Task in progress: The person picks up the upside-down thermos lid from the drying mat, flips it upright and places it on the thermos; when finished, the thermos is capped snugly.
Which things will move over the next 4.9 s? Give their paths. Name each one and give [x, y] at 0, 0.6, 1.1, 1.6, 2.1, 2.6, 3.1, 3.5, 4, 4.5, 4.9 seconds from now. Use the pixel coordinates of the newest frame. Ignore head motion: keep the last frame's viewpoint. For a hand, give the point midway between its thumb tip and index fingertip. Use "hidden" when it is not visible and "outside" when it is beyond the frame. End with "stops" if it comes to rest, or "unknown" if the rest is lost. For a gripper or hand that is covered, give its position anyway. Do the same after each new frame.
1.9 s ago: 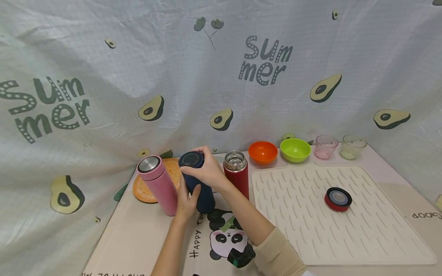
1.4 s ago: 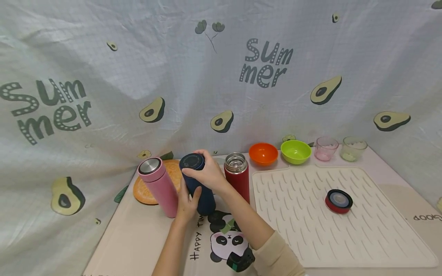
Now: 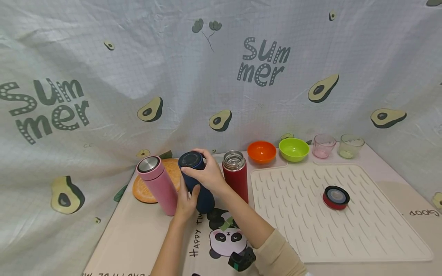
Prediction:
red thermos lid with steel top: [336, 197] [336, 197] [336, 197] [336, 197] [335, 196] [325, 195] [274, 205] [249, 224] [244, 226] [238, 218] [242, 215]
left hand: [191, 175] [184, 182] [193, 195] [226, 212] [240, 223] [244, 225] [248, 219] [243, 219] [241, 220] [232, 216] [239, 216]
right hand: [186, 159] [195, 169] [229, 189] [294, 182] [329, 190] [319, 195] [268, 205] [242, 223] [237, 226] [240, 215] [237, 214]

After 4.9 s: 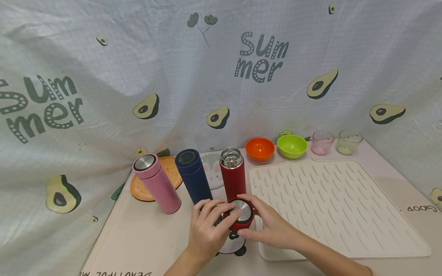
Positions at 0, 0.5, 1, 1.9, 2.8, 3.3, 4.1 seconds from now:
red thermos lid with steel top: [240, 214] [242, 215] [246, 199] [234, 152] [230, 154] stops
left hand: [237, 214] [239, 215] [225, 197] [229, 170] stops
right hand: [235, 212] [235, 212] [239, 197] [231, 150] [226, 152] stops

